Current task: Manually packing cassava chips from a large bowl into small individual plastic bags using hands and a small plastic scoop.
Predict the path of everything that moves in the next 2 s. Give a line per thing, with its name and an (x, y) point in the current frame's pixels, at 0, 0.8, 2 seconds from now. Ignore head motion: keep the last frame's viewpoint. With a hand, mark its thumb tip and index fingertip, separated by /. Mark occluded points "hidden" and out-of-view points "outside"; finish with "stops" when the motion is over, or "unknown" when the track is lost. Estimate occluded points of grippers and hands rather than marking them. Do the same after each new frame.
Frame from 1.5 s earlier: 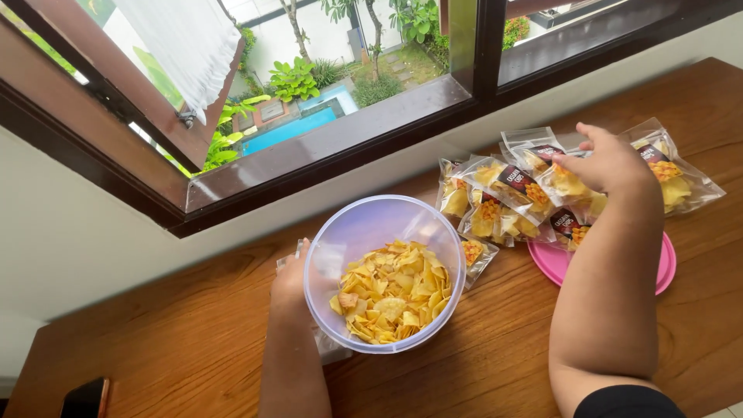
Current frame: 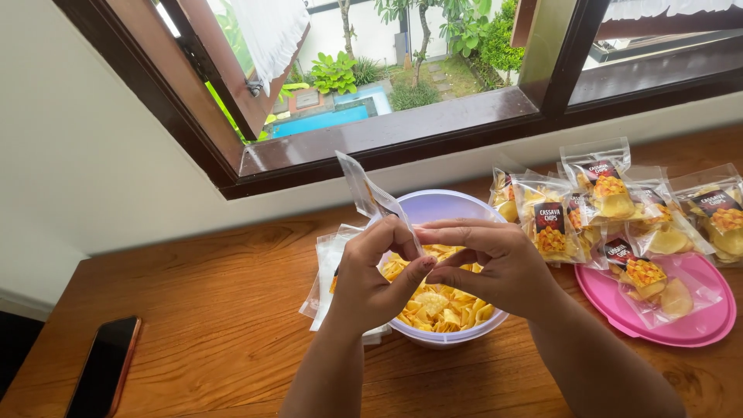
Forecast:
empty clear plastic bag with cassava chips label: (377, 207) (387, 207) (401, 203)
left hand: (432, 265)/(415, 261) (432, 256)/(427, 268) (462, 261)/(436, 279)
right hand: (435, 279)/(422, 236) (429, 250)/(439, 256) (437, 251)/(432, 235)

